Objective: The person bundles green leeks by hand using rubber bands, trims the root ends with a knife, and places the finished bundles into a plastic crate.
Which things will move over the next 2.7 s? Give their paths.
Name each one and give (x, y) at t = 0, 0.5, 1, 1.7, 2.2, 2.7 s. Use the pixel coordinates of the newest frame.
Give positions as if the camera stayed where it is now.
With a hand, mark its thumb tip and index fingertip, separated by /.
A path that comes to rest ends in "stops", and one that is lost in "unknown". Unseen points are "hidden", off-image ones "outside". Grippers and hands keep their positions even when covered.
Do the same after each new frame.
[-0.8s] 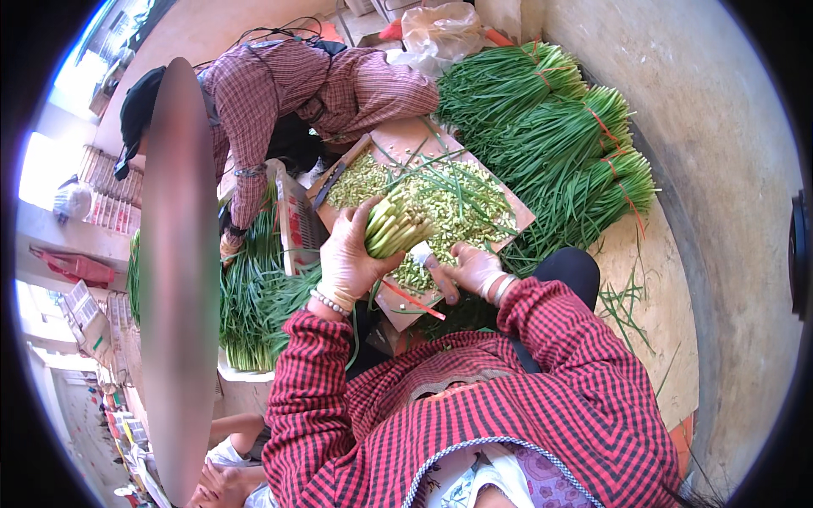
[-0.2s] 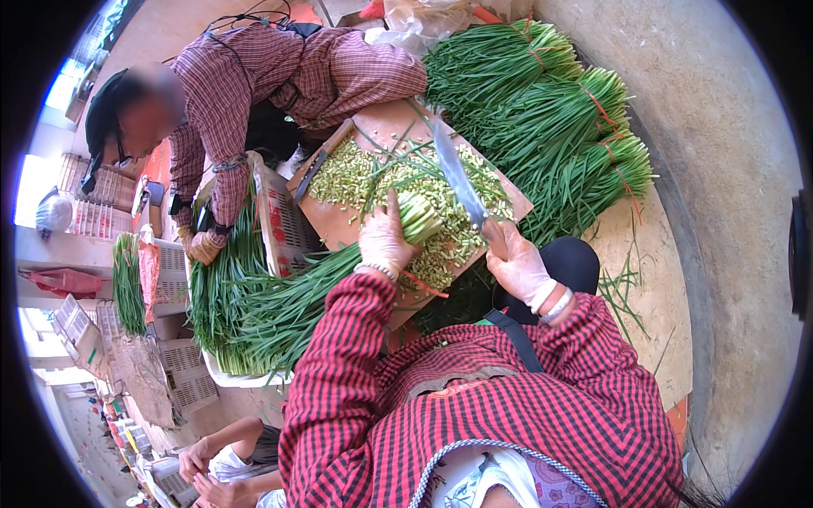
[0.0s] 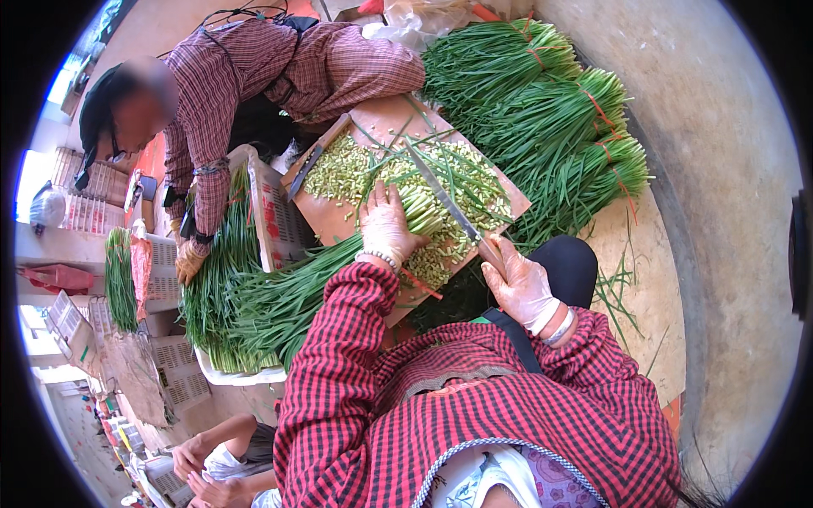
bundle of green leeks with red band: (324, 271) (331, 273) (337, 263) (320, 268) (386, 246) (375, 296)
large knife with wooden handle: (450, 206) (439, 214) (424, 200) (417, 200) (420, 215) (426, 240)
left hand: (422, 242)/(389, 181) (428, 241)/(403, 212) (426, 238)/(406, 213) (414, 246)/(391, 199) (417, 339)/(422, 286) (340, 296)/(395, 273)
right hand: (487, 266)/(491, 239) (481, 267)/(487, 251) (459, 245)/(470, 234) (440, 240)/(449, 226) (431, 243)/(402, 260) (421, 333)/(398, 313)

